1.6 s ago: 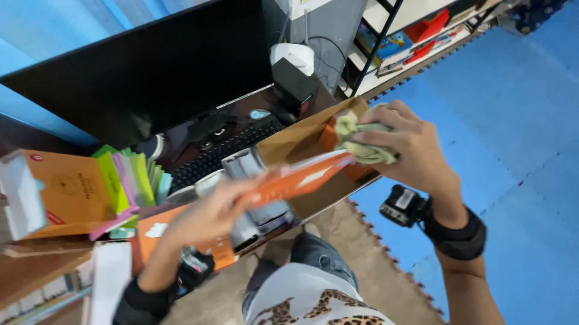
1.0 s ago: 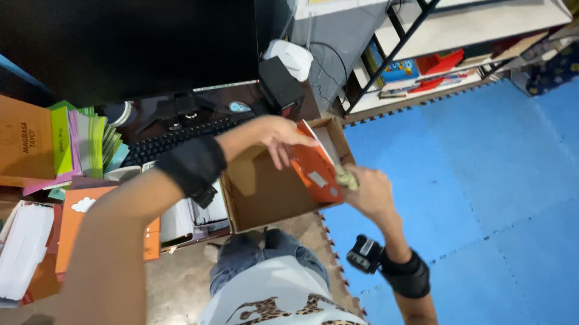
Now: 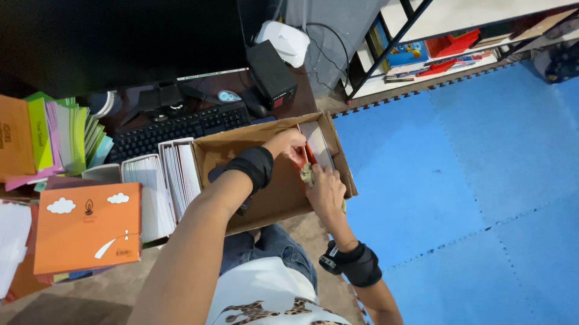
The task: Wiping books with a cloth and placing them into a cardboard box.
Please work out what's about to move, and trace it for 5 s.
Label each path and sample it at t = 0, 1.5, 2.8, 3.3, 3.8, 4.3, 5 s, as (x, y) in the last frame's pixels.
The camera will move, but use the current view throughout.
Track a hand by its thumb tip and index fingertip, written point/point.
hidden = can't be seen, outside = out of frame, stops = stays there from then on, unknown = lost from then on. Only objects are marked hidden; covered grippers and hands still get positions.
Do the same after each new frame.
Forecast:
yellow-green cloth: (308, 174) (292, 169) (76, 198) (112, 185) (108, 204) (73, 207) (61, 252)
orange kite book: (306, 162) (289, 172) stops
orange kite book: (89, 227) (89, 227) (87, 222) (94, 224) (68, 235) (19, 245) outside
left hand: (305, 149)/(309, 154) (130, 191)/(121, 166) (87, 233)/(66, 217) (97, 238)/(74, 217) (56, 238)/(67, 222) (17, 241)/(43, 226) outside
right hand: (309, 183)/(314, 166) (302, 175)/(308, 157) (78, 220)/(74, 197) (115, 204)/(100, 182) (107, 223)/(108, 194) (76, 228)/(55, 199) (43, 255)/(45, 226)

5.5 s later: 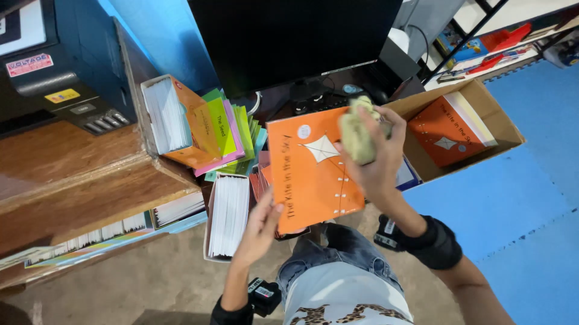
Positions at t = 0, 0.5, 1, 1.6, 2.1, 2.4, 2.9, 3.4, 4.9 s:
yellow-green cloth: (358, 134) (336, 147) (322, 170) (414, 145) outside (541, 125) (493, 145) (494, 139) (474, 145)
orange kite book: (316, 170) (317, 170) (299, 181) (366, 169) (516, 81) (488, 105) (433, 131) (428, 143) (433, 131)
left hand: (280, 205)/(279, 179) (287, 207)/(287, 182) (273, 222)/(274, 201) (323, 214)/(322, 187) (439, 72)/(426, 49) (447, 63)/(441, 98) (390, 124)/(386, 127) (415, 120)/(409, 120) (420, 150)/(421, 150)
right hand: (338, 145)/(360, 112) (326, 174)/(323, 151) (319, 195)/(312, 172) (398, 161)/(413, 135) (563, 108)/outside (522, 129)/(538, 118) (495, 159)/(488, 138) (492, 152)/(487, 132) (472, 155)/(474, 137)

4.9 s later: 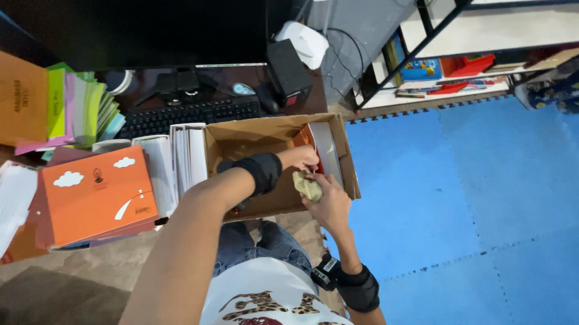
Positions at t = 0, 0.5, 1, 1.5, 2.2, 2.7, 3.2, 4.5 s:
yellow-green cloth: (307, 186) (307, 185) (317, 181) (279, 181) (126, 174) (106, 194) (112, 202) (130, 218)
orange kite book: (307, 155) (306, 155) (294, 164) stops
orange kite book: (100, 194) (100, 194) (100, 194) (115, 187) (111, 201) (67, 242) (44, 251) (37, 250)
left hand: (317, 167)/(318, 168) (325, 163)/(319, 160) (282, 127)/(272, 106) (118, 191)/(55, 186) (117, 224)/(111, 188) (79, 260)/(72, 218) (48, 272)/(51, 229) (21, 248)/(17, 203)
right hand: (302, 196)/(309, 177) (301, 196)/(309, 176) (313, 190)/(318, 171) (271, 187)/(275, 168) (119, 188)/(129, 165) (102, 206)/(102, 189) (109, 215)/(99, 198) (105, 230)/(122, 193)

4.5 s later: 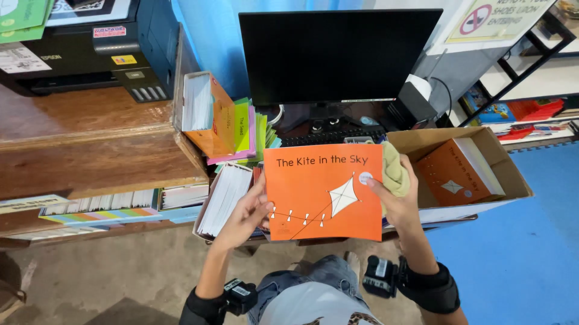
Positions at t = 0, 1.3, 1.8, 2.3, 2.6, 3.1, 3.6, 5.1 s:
yellow-green cloth: (394, 172) (351, 170) (355, 183) (505, 155) (532, 153) (458, 165) (452, 172) (496, 142)
orange kite book: (324, 192) (327, 183) (358, 163) (477, 137) (519, 128) (446, 178) (442, 160) (447, 167)
left hand: (273, 205)/(266, 170) (289, 209)/(292, 189) (307, 189)/(310, 173) (397, 145)/(423, 129) (455, 117)/(455, 89) (442, 161)/(422, 166) (421, 167)/(423, 169) (300, 176)/(268, 155)
right hand: (367, 182)/(379, 154) (335, 186)/(345, 166) (347, 200)/(353, 178) (498, 172)/(504, 141) (515, 162)/(526, 139) (460, 172)/(459, 155) (455, 180)/(456, 164) (490, 140)/(502, 132)

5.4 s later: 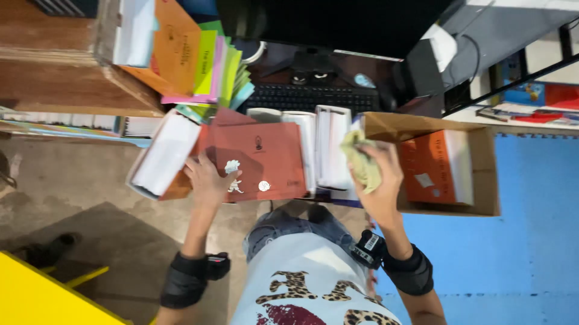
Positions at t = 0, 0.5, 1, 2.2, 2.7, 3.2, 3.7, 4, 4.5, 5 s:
yellow-green cloth: (360, 159) (288, 150) (304, 154) (337, 190) (354, 179) (236, 179) (247, 164) (275, 184) (434, 179) (504, 201)
red-brown Roly-Poly Robot book: (256, 161) (259, 175) (257, 182) (263, 176) (255, 193) (265, 169) (284, 180) (270, 164) (364, 198) (503, 190)
left hand: (238, 174)/(205, 149) (247, 192)/(240, 156) (243, 207)/(248, 164) (246, 195)/(240, 161) (223, 198)/(236, 168) (233, 194)/(243, 169) (235, 195)/(247, 176) (231, 180)/(240, 168) (281, 171)/(294, 158) (454, 143)/(433, 136)
right hand: (355, 162)/(368, 146) (281, 160)/(295, 142) (290, 172)/(294, 152) (304, 205)/(334, 169) (330, 190)/(356, 164) (222, 201)/(233, 178) (230, 188)/(242, 159) (266, 199)/(268, 183) (417, 197)/(431, 168) (492, 208)/(501, 190)

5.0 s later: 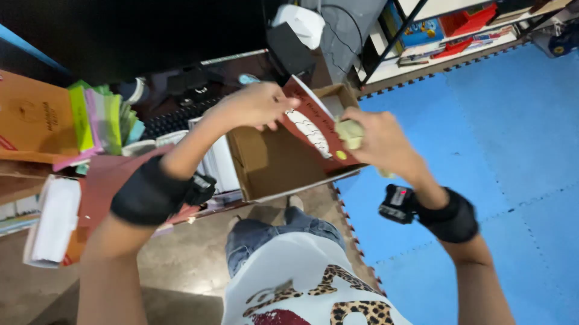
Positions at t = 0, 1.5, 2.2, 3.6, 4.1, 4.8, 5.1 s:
yellow-green cloth: (349, 134) (328, 163) (328, 163) (221, 173) (129, 201) (137, 201) (149, 167)
red-brown Roly-Poly Robot book: (313, 128) (352, 128) (352, 128) (218, 170) stops
red-brown Roly-Poly Robot book: (122, 188) (122, 188) (122, 188) (147, 208) (158, 187) (127, 183) (130, 206)
left hand: (295, 100)/(285, 100) (335, 135)/(321, 133) (334, 131)/(320, 128) (129, 221)/(106, 208) (117, 212)/(123, 188) (69, 208)/(95, 181) (115, 215)/(138, 188)
right hand: (343, 144)/(342, 125) (333, 173)/(331, 151) (330, 171)/(331, 151) (218, 179)/(216, 162) (128, 227)/(119, 196) (140, 225)/(125, 203) (138, 198)/(138, 168)

